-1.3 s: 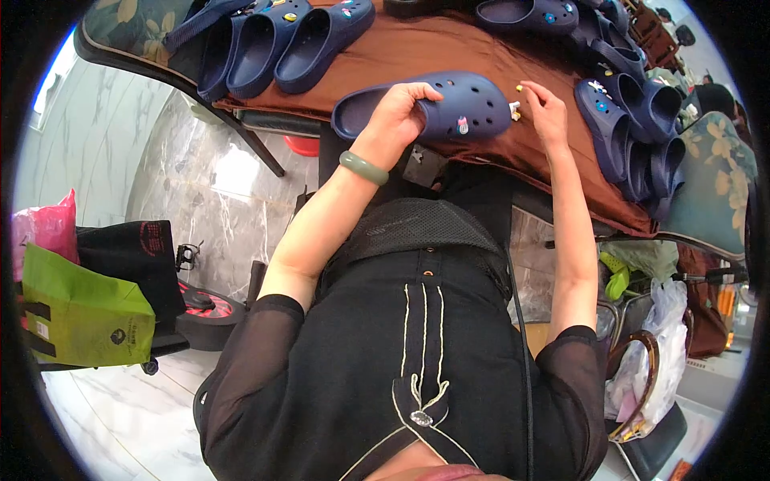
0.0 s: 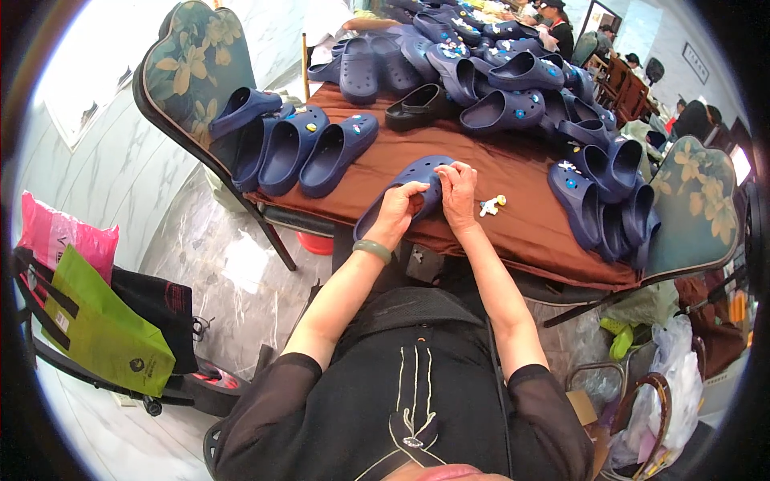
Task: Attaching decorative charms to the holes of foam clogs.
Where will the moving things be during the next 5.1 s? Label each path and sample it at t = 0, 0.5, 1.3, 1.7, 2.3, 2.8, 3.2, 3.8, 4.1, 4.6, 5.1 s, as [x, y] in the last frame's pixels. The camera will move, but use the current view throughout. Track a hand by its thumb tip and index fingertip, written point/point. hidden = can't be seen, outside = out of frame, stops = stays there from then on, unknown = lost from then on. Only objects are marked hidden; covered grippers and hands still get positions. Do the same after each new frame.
navy blue foam clog: [407, 195] [414, 193] [413, 207] [410, 206] [414, 206] [412, 209] [411, 212] [409, 214] [419, 218] [414, 218] [411, 222]
white airplane-shaped charm: [488, 208] [488, 208] [491, 188] [442, 182] [447, 184] [456, 200] [448, 192] [454, 191] [475, 189] [466, 190] [443, 208]
small round blue charm: [436, 171] hidden hidden [526, 210] stops
left hand: [424, 185]/[418, 185] [425, 177]/[435, 171] [419, 206]/[429, 191] [424, 202]/[430, 194] [421, 214]/[429, 198] [426, 213]/[439, 202] [424, 209]/[442, 192] [450, 208]/[457, 198] [468, 234]/[471, 221] [464, 225]/[465, 214] [457, 228]/[458, 220]
right hand: [442, 173]/[440, 170] [532, 195]/[532, 189] [494, 192]/[493, 185] [452, 184]/[448, 172] [450, 182]/[446, 168] [461, 200]/[456, 187] [459, 197]/[459, 182] [469, 196]/[469, 180] [493, 192]/[489, 180] [489, 192]/[483, 180] [490, 210]/[476, 191]

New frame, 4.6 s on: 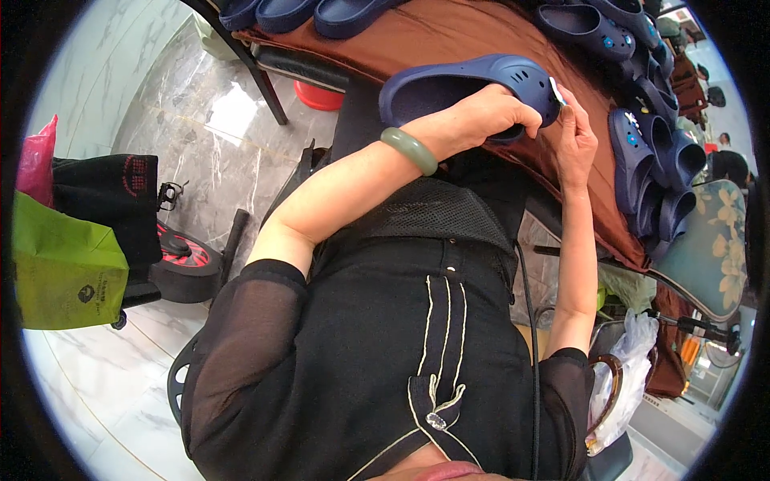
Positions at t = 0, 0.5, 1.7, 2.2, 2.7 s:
navy blue foam clog: [472, 96] [465, 100] [477, 67] stops
white airplane-shaped charm: [556, 93] [543, 103] [523, 47] stops
left hand: [535, 131]/[539, 119] [524, 130]/[528, 121] [492, 49]/[506, 50] [499, 49]/[505, 53] [499, 50]/[504, 51]
right hand: [564, 105]/[560, 88] [557, 123]/[550, 96] [540, 108]/[547, 112] [537, 114]/[539, 129] [541, 110]/[540, 126]

